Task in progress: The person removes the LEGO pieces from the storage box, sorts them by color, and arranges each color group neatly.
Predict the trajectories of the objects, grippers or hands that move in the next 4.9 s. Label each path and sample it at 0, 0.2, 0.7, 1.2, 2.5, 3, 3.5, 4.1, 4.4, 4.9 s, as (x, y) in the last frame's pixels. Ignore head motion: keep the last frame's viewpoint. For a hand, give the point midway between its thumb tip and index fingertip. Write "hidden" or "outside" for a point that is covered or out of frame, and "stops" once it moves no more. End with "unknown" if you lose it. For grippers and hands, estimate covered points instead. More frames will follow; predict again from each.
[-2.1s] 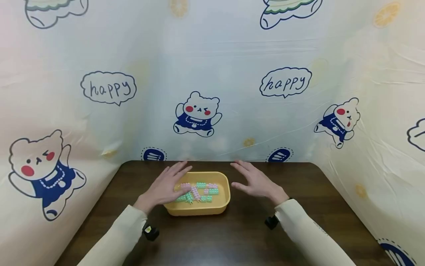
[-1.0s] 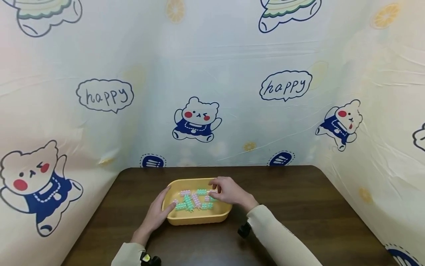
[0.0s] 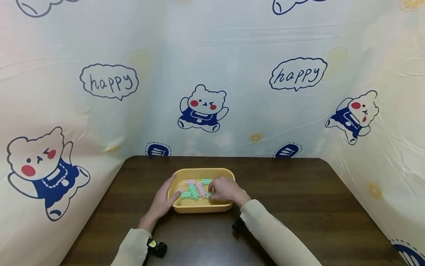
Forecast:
small square green brick: (208, 195) (209, 195) (210, 191) (228, 172) (243, 187) stops
right hand: (203, 196) (203, 197) (205, 193) (223, 174) (238, 188) (238, 189) (237, 181) (212, 178) (193, 181) (178, 190)

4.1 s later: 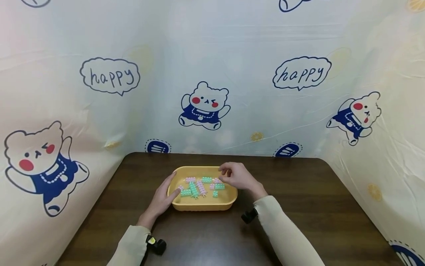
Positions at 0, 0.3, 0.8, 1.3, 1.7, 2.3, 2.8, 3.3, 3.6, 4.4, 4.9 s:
rectangular green brick: (186, 193) (186, 193) (186, 193) (184, 193) (184, 193) (185, 193) (184, 191) (190, 185) (205, 179) (246, 178) (254, 183)
right hand: (213, 176) (194, 179) (179, 188) (177, 191) (178, 193) (179, 193) (179, 191) (184, 185) (196, 181) (240, 179) (249, 183)

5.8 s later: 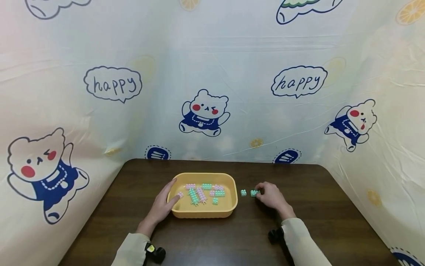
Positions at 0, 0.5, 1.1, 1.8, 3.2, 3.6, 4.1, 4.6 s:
right hand: (250, 193) (250, 194) (250, 191) (238, 179) (198, 188) (194, 190) (189, 196) (186, 201)

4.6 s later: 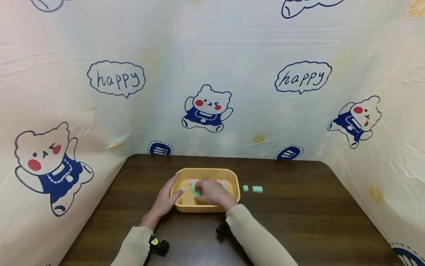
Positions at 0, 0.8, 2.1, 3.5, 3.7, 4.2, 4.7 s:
long green brick with axle pegs: (196, 191) (195, 191) (206, 178) (256, 180) (260, 182) (267, 184) (269, 189)
right hand: (189, 196) (188, 197) (201, 182) (250, 184) (254, 185) (262, 188) (263, 191)

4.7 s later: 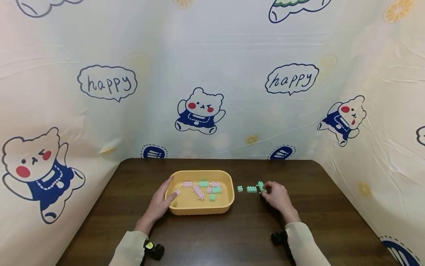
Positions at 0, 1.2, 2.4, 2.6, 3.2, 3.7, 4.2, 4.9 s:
right hand: (257, 191) (257, 193) (229, 177) (221, 176) (200, 178) (197, 182) (198, 184) (198, 185)

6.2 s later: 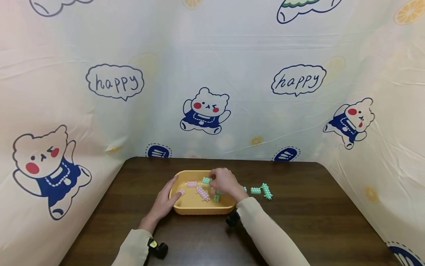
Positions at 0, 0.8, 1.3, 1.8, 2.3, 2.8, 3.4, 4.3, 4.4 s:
rectangular green brick: (207, 180) (217, 178) (225, 177) (236, 179) (244, 183) (249, 188) (250, 196) (247, 201) (247, 201)
right hand: (203, 181) (214, 179) (222, 178) (233, 180) (241, 183) (247, 189) (247, 196) (243, 200) (244, 201)

